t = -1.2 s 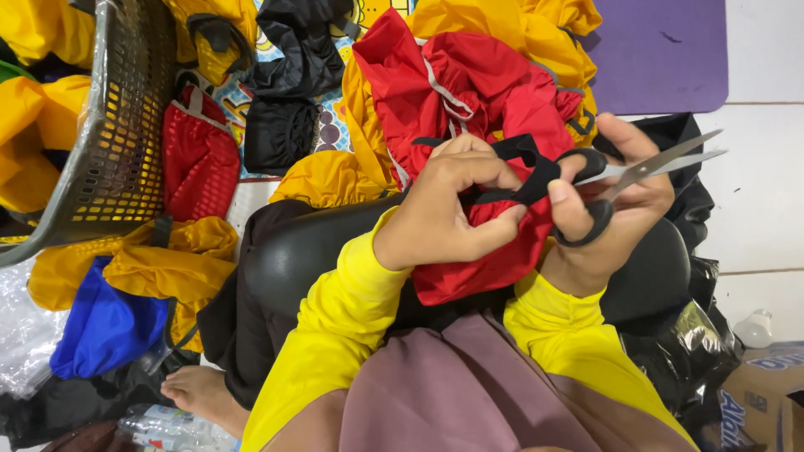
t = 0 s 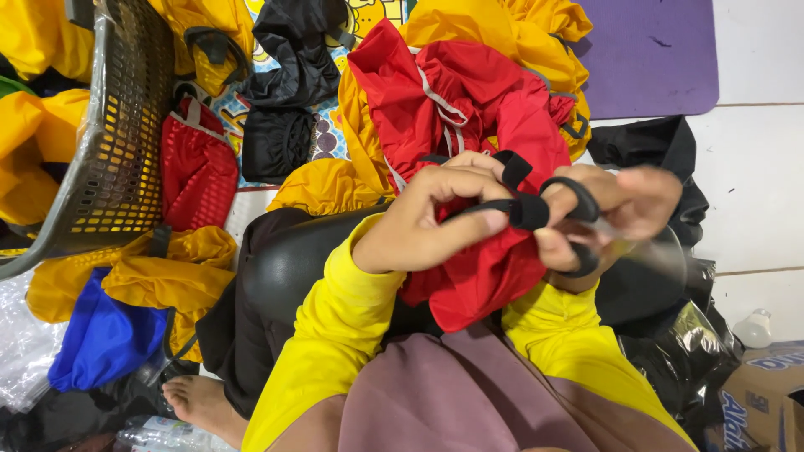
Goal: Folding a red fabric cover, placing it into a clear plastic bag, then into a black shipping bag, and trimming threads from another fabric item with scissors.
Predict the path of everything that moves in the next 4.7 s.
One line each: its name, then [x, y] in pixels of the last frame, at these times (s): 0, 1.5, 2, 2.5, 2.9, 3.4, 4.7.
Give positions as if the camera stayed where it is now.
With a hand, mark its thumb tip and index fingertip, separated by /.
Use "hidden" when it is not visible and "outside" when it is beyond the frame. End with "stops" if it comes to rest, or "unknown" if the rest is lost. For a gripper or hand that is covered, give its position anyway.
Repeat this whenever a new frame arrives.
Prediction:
black-handled scissors: [593, 231] [539, 210] [530, 207] [528, 208] [520, 208] [506, 214] [494, 210]
red fabric cover with black straps: [477, 257] [470, 211] [466, 212] [464, 215] [460, 219] [444, 232] [436, 229]
left hand: [497, 213]/[510, 216] [483, 195]/[493, 187] [476, 193]/[487, 187] [467, 196]/[479, 192] [464, 199]/[477, 192] [455, 214]/[455, 206] [442, 205]/[446, 203]
right hand: [588, 203]/[568, 215] [493, 248]/[534, 196] [491, 230]/[533, 198] [487, 228]/[534, 207] [481, 236]/[530, 206] [477, 230]/[520, 208] [465, 220]/[514, 211]

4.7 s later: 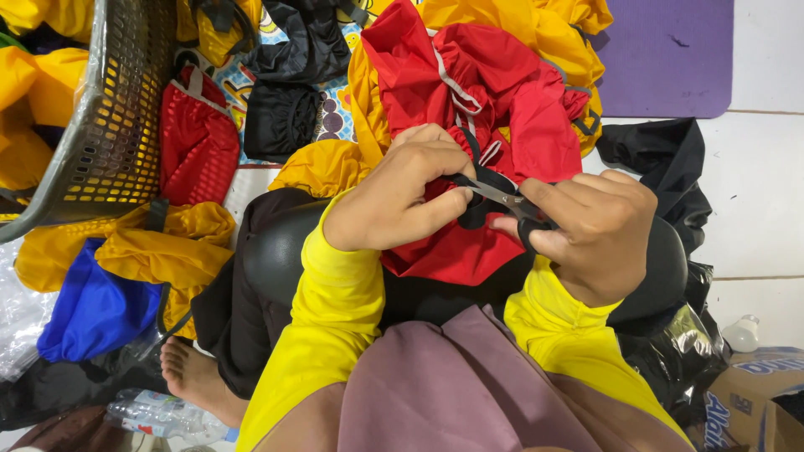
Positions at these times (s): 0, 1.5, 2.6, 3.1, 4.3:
black-handled scissors: [518, 203] [530, 205] [512, 192] [506, 173] [646, 238]
red fabric cover with black straps: [459, 220] [465, 197] [448, 172] [428, 153] [452, 240]
left hand: [467, 195]/[470, 193] [489, 193]/[483, 183] [471, 181]/[470, 164] [470, 189]/[467, 149] [458, 260]/[474, 247]
right hand: [487, 211]/[537, 205] [489, 231]/[541, 199] [485, 191]/[535, 194] [541, 191]/[527, 171] [562, 212]/[624, 191]

